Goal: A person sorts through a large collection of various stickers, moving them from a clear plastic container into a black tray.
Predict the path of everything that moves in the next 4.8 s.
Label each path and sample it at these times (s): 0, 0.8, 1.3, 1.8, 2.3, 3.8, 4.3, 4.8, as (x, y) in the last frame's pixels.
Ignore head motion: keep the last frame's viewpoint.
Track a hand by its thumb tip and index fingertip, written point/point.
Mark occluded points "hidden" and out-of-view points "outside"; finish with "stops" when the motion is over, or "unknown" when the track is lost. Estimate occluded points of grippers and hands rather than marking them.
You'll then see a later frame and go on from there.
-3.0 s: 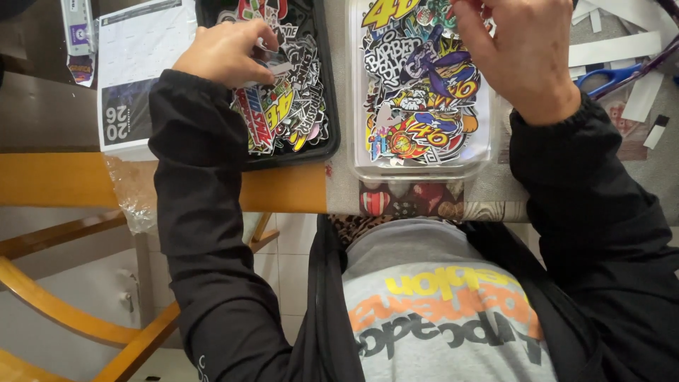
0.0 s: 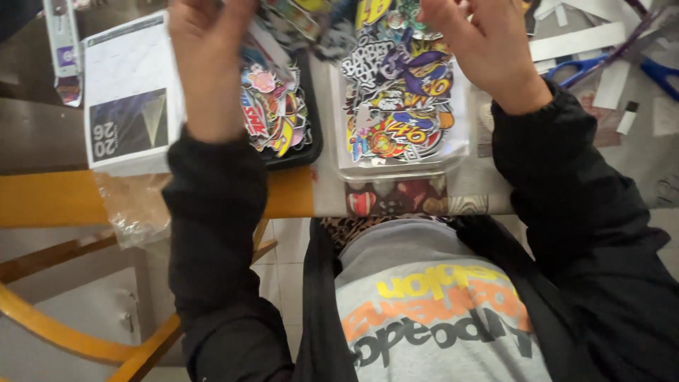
bunch of assorted stickers: hidden (378, 28) (374, 23) (350, 17) (343, 20) (317, 12) (327, 9) (319, 1)
yellow 46 sticker: hidden (398, 5) (391, 8) (366, 8) (364, 11) hidden hidden hidden
red and white strip sticker: hidden (367, 49) (370, 48) (345, 43) (347, 47) (314, 20) (332, 21) (324, 37)
black bear face sticker: hidden hidden hidden hidden hidden (333, 3) outside (334, 9)
black and white Monkey sticker: hidden outside outside (306, 3) (307, 11) hidden hidden hidden
right hand: outside/(433, 9) (415, 2)/outside (411, 5)/outside (390, 11)/outside (376, 39)/(397, 0) unknown

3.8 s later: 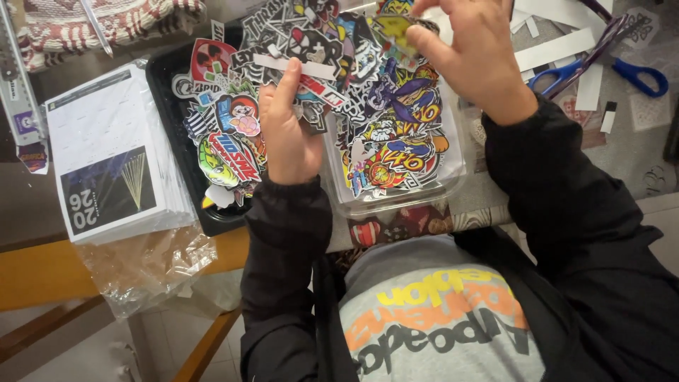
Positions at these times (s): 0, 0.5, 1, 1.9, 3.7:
bunch of assorted stickers: (297, 58) (307, 52) (297, 46) (307, 50) (315, 55)
red and white strip sticker: (295, 67) (314, 65) (307, 79) (311, 69) hidden
black bear face sticker: (313, 48) (325, 39) (313, 51) (316, 45) (330, 60)
Thrasher logo sticker: (269, 21) (286, 15) (267, 11) (278, 8) (292, 21)
left hand: (296, 67)/(286, 88) (330, 86)/(305, 97) (317, 85)/(294, 95) (318, 76)/(296, 104) (330, 85)/(304, 100)

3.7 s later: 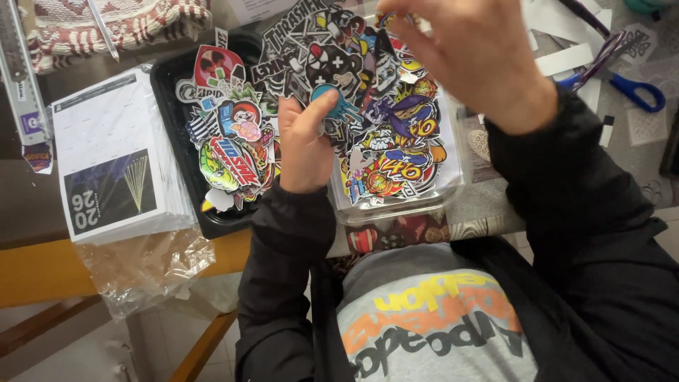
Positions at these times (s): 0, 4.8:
black and white Monkey sticker: (274, 73) (311, 47)
left hand: (331, 94)/(305, 109) (340, 91)/(333, 67)
right hand: (375, 37)/(382, 23) (351, 117)/(356, 43)

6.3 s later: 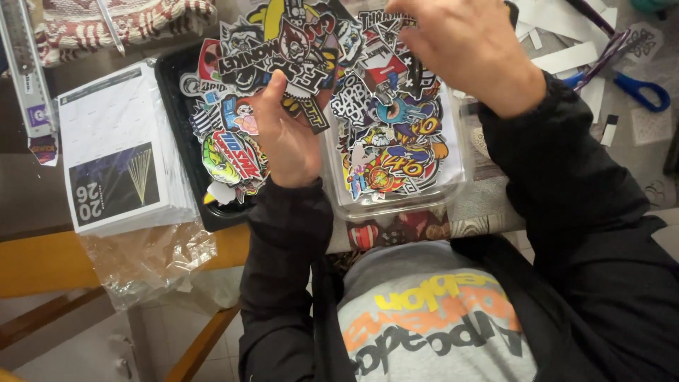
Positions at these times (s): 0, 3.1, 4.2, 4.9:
bunch of assorted stickers: (286, 58) (312, 59) (280, 59) (323, 62)
blonde Powerpuff girl sticker: hidden (336, 32) (289, 30) (357, 39)
black and white Fox lettering sticker: hidden (293, 57) (269, 65) (312, 55)
left hand: (279, 77)/(287, 66) (321, 82)/(305, 75) (286, 78)/(265, 64) (334, 84)/(323, 73)
right hand: (399, 41)/(395, 14) (385, 39)/(395, 28) (395, 66)/(371, 13) (359, 67)/(366, 6)

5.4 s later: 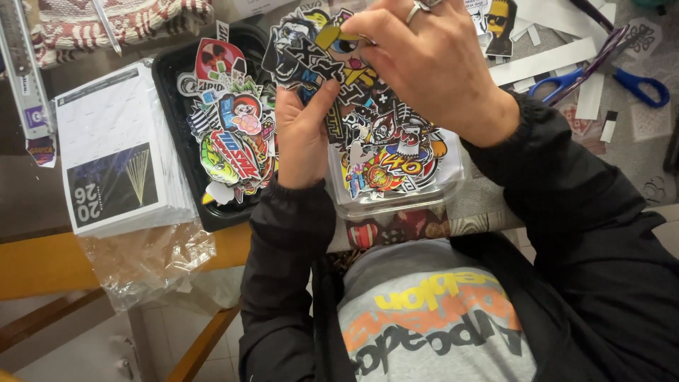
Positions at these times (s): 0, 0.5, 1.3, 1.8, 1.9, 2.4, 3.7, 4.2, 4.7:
bunch of assorted stickers: (313, 62) (292, 56) (281, 63) (293, 68) (299, 65) (314, 63) (328, 62) (348, 69) (328, 60)
blonde Powerpuff girl sticker: (350, 48) (375, 46) (361, 135) (360, 153) stops
black and white Fox lettering sticker: (308, 58) (275, 53) (271, 56) (284, 62) (293, 63) (323, 64) (386, 122) stops
Gas Monkey gorilla sticker: hidden (303, 62) (291, 66) (303, 67) (311, 68) (312, 70) (321, 66) (338, 74) (322, 60)
pink cartoon character sticker: hidden (317, 24) (320, 33) (322, 38) (328, 37) hidden (351, 33) (371, 44) (348, 27)
left hand: (334, 82)/(319, 65) (306, 78)/(286, 93) (296, 76)/(277, 99) (306, 76)/(285, 98) (313, 76)/(296, 86) (334, 86)/(326, 64) (332, 86)/(321, 63) (345, 94)/(334, 63) (333, 82)/(330, 66)
right hand: (357, 42)/(356, 25) (392, 21)/(374, 10) (360, 112)/(350, 112) (367, 126)/(356, 126) (355, 98)/(350, 91) (342, 93)/(355, 52) unknown

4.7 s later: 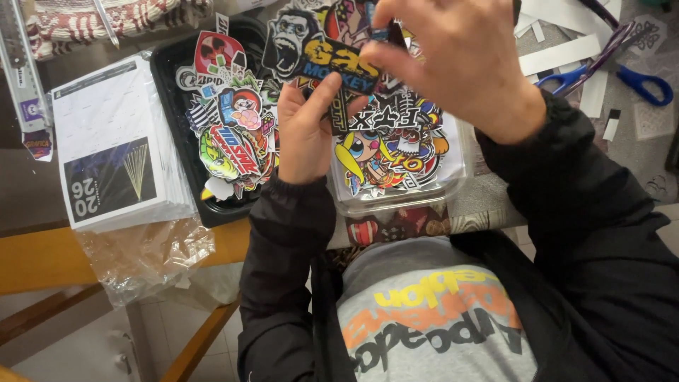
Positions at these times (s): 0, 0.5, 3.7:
bunch of assorted stickers: (329, 55) (335, 71) (321, 52)
pink cartoon character sticker: (350, 21) hidden (403, 77)
left hand: (334, 77)/(331, 61) (348, 85)/(347, 67) (328, 83)/(310, 83)
right hand: (356, 46)/(389, 26) (370, 50)/(376, 25) unknown

